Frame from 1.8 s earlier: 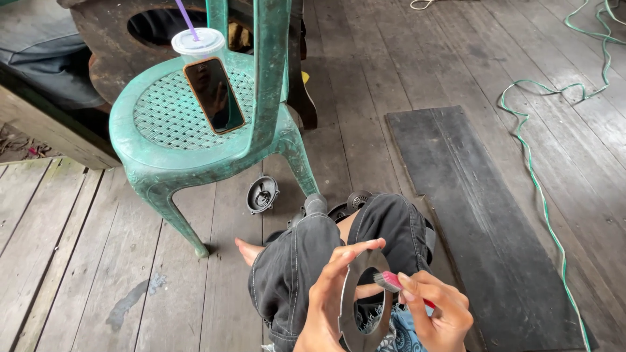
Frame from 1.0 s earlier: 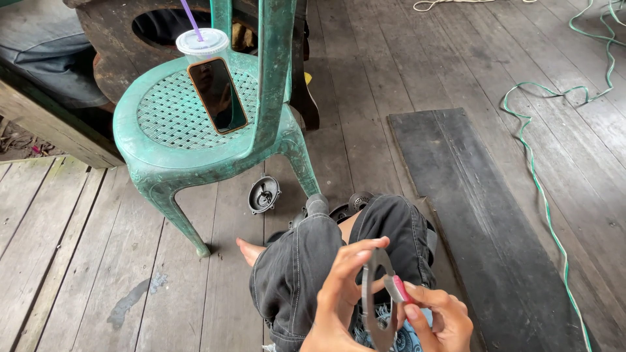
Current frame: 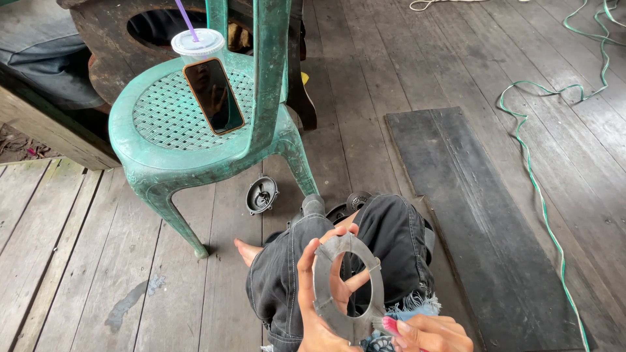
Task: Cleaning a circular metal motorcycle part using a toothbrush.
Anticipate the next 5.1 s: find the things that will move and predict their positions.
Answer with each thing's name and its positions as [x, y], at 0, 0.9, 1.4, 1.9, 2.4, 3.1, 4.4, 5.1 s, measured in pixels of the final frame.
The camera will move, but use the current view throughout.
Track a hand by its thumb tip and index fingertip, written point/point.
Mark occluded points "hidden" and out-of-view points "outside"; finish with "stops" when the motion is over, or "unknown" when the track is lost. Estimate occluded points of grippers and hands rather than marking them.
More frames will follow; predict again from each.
flat metal ring plate: [349, 287] [365, 297] [346, 289] [337, 290] [372, 301] [333, 294] [351, 299] [361, 307]
pink toothbrush: [416, 342] [413, 323] [411, 323] [409, 329] [418, 337] [407, 337] [411, 334] [426, 315]
left hand: [365, 346]/[320, 239] [377, 320]/[347, 257] [370, 317]/[321, 251] [313, 280]/[301, 251] [378, 337]/[352, 250] [319, 297]/[296, 247] [348, 297]/[328, 256] [356, 316]/[340, 266]
right hand: [393, 336]/[398, 325] [394, 310]/[398, 304] [392, 309]/[396, 305] [395, 319]/[394, 312] [399, 331]/[399, 323] [391, 333]/[393, 328] [392, 328]/[400, 329] [412, 318]/[408, 312]

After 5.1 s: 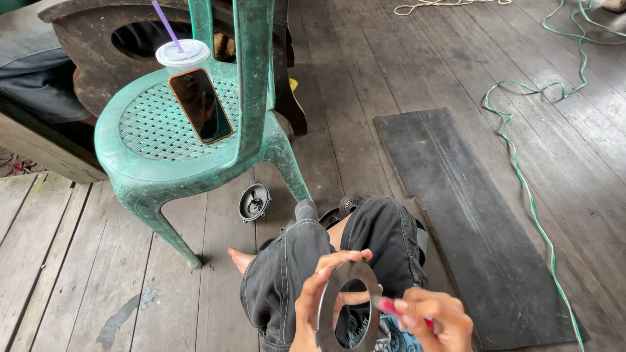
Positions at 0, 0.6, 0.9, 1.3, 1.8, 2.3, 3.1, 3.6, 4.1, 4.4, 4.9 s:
flat metal ring plate: [349, 311] [354, 308] [351, 307] [365, 316] [358, 312] [346, 308] [349, 312] [358, 313] [349, 306] [374, 311] [374, 311]
pink toothbrush: [416, 317] [408, 327] [410, 322] [413, 316] [413, 314] [407, 342] [420, 296] [407, 297] [407, 304] [412, 291] [406, 344]
left hand: [345, 320]/[327, 270] [371, 339]/[335, 270] [356, 342]/[329, 268] outside/[351, 280] outside/[338, 277] [348, 340]/[321, 272] outside/[333, 271] outside/[347, 278] outside/[333, 265] [371, 349]/[373, 273] [377, 335]/[379, 274]
right hand: [402, 320]/[398, 314] [395, 325]/[393, 319] [401, 339]/[406, 345] [401, 314]/[401, 309] [403, 312]/[399, 306] [394, 340]/[396, 335] [412, 294]/[417, 280] [398, 294]/[399, 286] [395, 302]/[395, 294] [402, 288]/[404, 278] [397, 347]/[398, 340]

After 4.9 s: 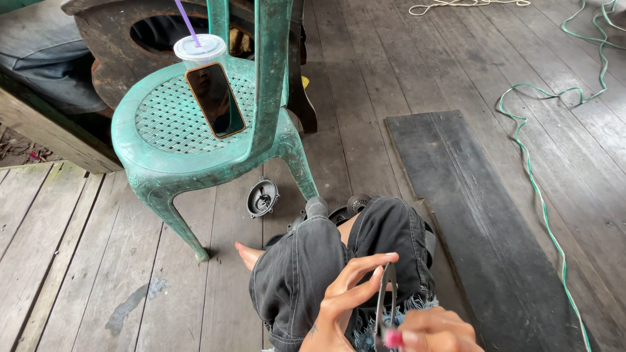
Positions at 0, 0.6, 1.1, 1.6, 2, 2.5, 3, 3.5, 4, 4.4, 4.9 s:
flat metal ring plate: [386, 309] [383, 311] [391, 314] [389, 310] [379, 307] [388, 308] [376, 308] [394, 308] [390, 307] [381, 305] [362, 297]
pink toothbrush: [416, 343] [409, 346] [428, 321] [421, 317] [399, 348] [420, 333] [396, 349] [426, 339] [422, 342] [409, 345] [395, 348]
left hand: [390, 334]/[392, 273] [387, 335]/[390, 270] [391, 296]/[398, 286] [396, 339]/[401, 274] [389, 339]/[391, 274] [392, 319]/[396, 285] [389, 342]/[379, 266] [400, 325]/[402, 293] [399, 336]/[390, 282] [392, 325]/[383, 275] [386, 348]/[347, 256]
right hand: [406, 346]/[408, 339] [403, 346]/[412, 344] [412, 319]/[413, 316] [408, 316]/[410, 313] [402, 350]/[406, 347] [407, 327]/[411, 326] outside/[402, 349] [415, 334]/[416, 330] [406, 341]/[412, 334] [399, 350]/[404, 340] [399, 348]/[402, 345]

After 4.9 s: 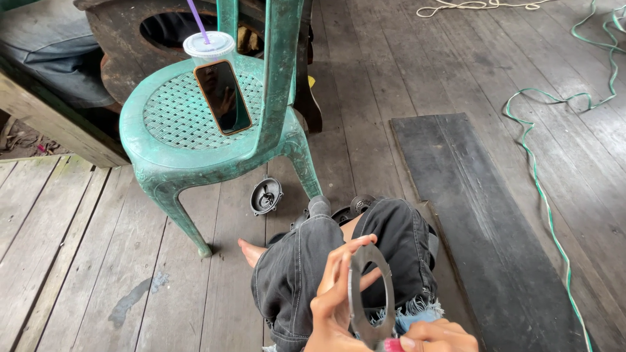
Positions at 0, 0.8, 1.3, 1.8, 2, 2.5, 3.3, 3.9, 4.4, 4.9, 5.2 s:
flat metal ring plate: [372, 295] [379, 307] [381, 307] [382, 305] [383, 306] [379, 303] [381, 308] [383, 307] [387, 310] stops
pink toothbrush: [401, 348] [424, 308] [424, 307] [427, 304] [421, 302] [413, 325] [421, 312] [421, 328] [422, 306] [428, 302] [423, 310]
left hand: [395, 347]/[358, 254] [387, 349]/[386, 269] [392, 349]/[388, 265] [393, 347]/[389, 262] [396, 344]/[391, 263] [395, 348]/[384, 256] [386, 323]/[390, 272] [396, 340]/[395, 270] [386, 291]/[389, 281] [389, 303]/[396, 291] [385, 303]/[393, 292]
right hand: [405, 348]/[408, 346] [408, 304]/[411, 299] [414, 303]/[419, 291] [418, 301]/[423, 288] [411, 300]/[414, 287] [404, 320]/[406, 310] [407, 306]/[411, 310] [406, 320]/[411, 319] [408, 299]/[409, 296] [412, 297]/[413, 297] [404, 304]/[408, 303]

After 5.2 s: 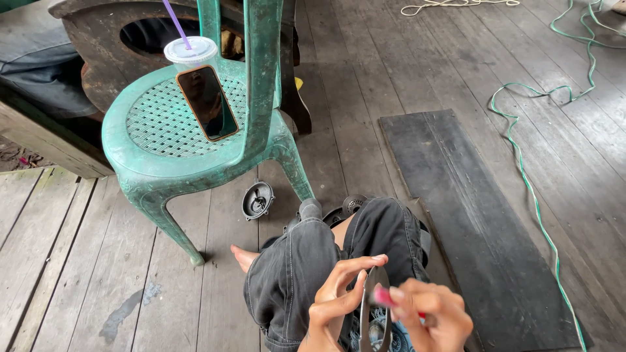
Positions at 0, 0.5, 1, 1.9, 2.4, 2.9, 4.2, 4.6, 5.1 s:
pink toothbrush: [411, 310] [408, 333] [398, 347] [421, 306] [417, 315] [418, 322] [418, 321] [413, 315] [409, 334]
left hand: [372, 306]/[380, 294] [368, 287]/[379, 295] [371, 284]/[378, 279] [376, 292]/[385, 293] [373, 291]/[386, 284] [376, 297]/[381, 309] [372, 295]/[379, 298] [369, 293]/[382, 288] [369, 297]/[379, 304]
right hand: [392, 304]/[395, 304] [394, 325]/[396, 329] [390, 344]/[393, 339] [403, 301]/[406, 300] [397, 308]/[399, 313] [398, 318]/[402, 316] [398, 312]/[403, 321] [392, 313]/[394, 312] [393, 327]/[393, 327]

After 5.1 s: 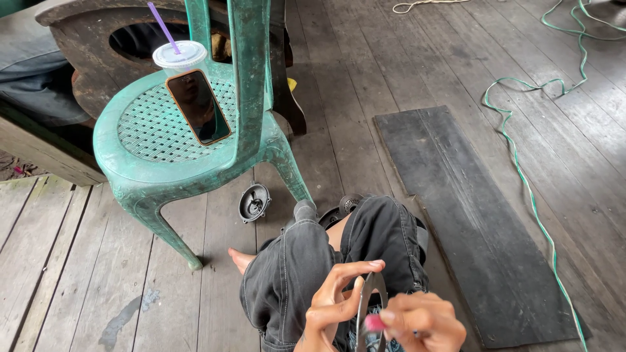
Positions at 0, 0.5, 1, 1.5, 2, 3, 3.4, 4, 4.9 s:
pink toothbrush: [403, 330] [399, 341] [401, 343] [389, 347] [403, 333] [408, 321] [407, 308] [404, 325] [407, 329]
left hand: [362, 294]/[373, 301] [359, 295]/[368, 302] [362, 295]/[370, 301] [358, 290]/[373, 281] [361, 295]/[366, 308] [363, 295]/[369, 306] [360, 294]/[371, 299] [364, 302]/[372, 300] [366, 295]/[375, 290]
right hand: [387, 324]/[387, 324] [382, 335]/[386, 332] [385, 337]/[389, 333] [382, 342]/[387, 340] [383, 329]/[387, 322] [387, 316]/[392, 318] [386, 306]/[389, 307] [383, 322]/[387, 318] [388, 323]/[391, 322]

